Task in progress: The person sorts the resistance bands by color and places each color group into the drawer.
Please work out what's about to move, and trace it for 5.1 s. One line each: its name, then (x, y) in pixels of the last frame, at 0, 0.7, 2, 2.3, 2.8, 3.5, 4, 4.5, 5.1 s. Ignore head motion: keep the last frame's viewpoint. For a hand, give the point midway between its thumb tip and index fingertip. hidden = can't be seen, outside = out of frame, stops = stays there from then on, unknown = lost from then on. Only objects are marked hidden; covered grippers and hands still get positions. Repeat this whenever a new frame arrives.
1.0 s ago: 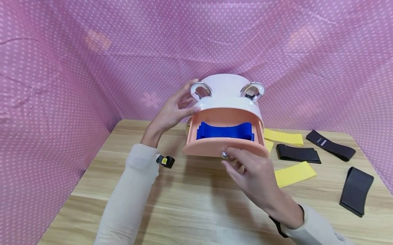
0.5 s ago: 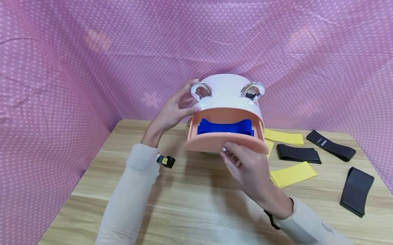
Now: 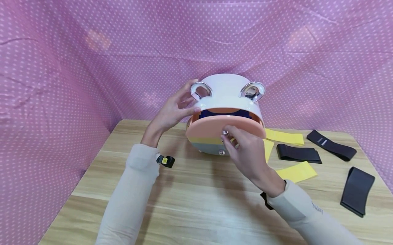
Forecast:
peach drawer with silver knob: (225, 125) (225, 117) stops
yellow drawer with silver knob: (210, 141) (210, 141) (215, 136) (214, 135) (221, 142) (224, 161) stops
right hand: (218, 134) (218, 124) (220, 141) (218, 141) (218, 152) (216, 173) (217, 175) (267, 162) (307, 160)

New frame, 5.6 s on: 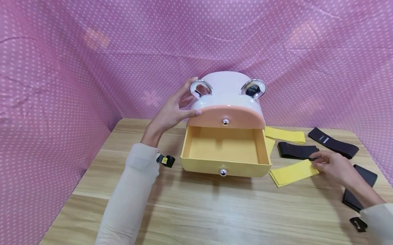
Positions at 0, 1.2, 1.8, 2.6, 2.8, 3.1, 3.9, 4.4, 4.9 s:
yellow resistance band: (295, 173) (292, 171) (294, 157) (267, 132) (258, 123) (229, 133) (207, 141) (216, 147) (218, 149)
right hand: (308, 161) (301, 160) (297, 144) unknown

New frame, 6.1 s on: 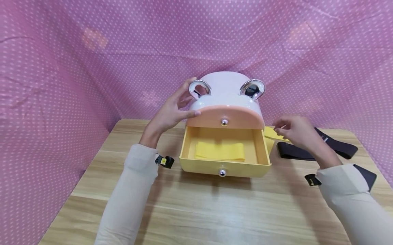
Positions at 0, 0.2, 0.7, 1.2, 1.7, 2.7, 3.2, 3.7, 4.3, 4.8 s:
yellow resistance band: (270, 144) (270, 144) (270, 144) (270, 144) (270, 145) (277, 136) (287, 120) (256, 124) (220, 138) (200, 138)
right hand: (270, 129) (269, 132) (265, 135) (264, 136) (264, 139) (277, 125) (292, 106) (261, 110) (219, 125) (200, 126)

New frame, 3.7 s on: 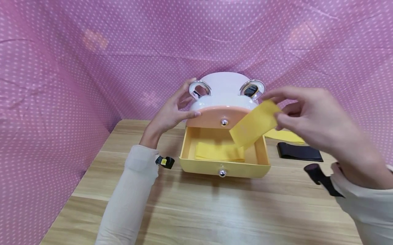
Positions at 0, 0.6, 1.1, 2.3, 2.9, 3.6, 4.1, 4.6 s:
yellow resistance band: (255, 125) (220, 139) (200, 139) (215, 149) stops
right hand: (261, 111) (218, 125) (200, 127) (229, 144) (243, 139) (285, 126) (296, 129) (300, 134)

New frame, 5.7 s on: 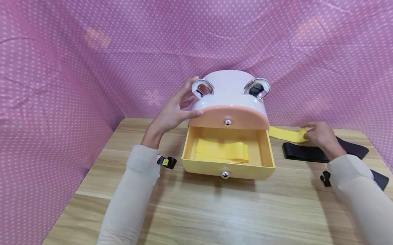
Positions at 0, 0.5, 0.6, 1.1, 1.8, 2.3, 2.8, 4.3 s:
yellow resistance band: (289, 135) (288, 134) (288, 134) (288, 128) (296, 119) (304, 117) (286, 126) (210, 147)
right hand: (301, 133) (297, 132) (298, 132) (297, 120) (303, 104) (313, 96) (291, 103) (215, 137)

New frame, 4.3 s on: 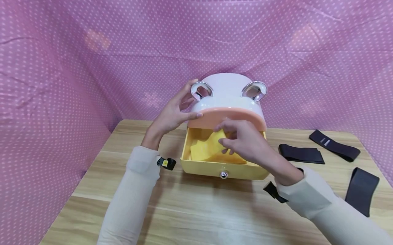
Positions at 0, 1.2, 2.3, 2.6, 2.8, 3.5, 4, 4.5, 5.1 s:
yellow drawer with silver knob: (225, 165) (225, 165) (225, 165) (225, 165) (226, 165) (226, 157) (223, 139) (217, 138) (216, 137)
yellow resistance band: (209, 146) (221, 152) (220, 151) (220, 151) (220, 151) (220, 151) hidden hidden hidden
right hand: (214, 138) (235, 146) (227, 173) (221, 178) (219, 179) (218, 167) (218, 146) (218, 142) (217, 142)

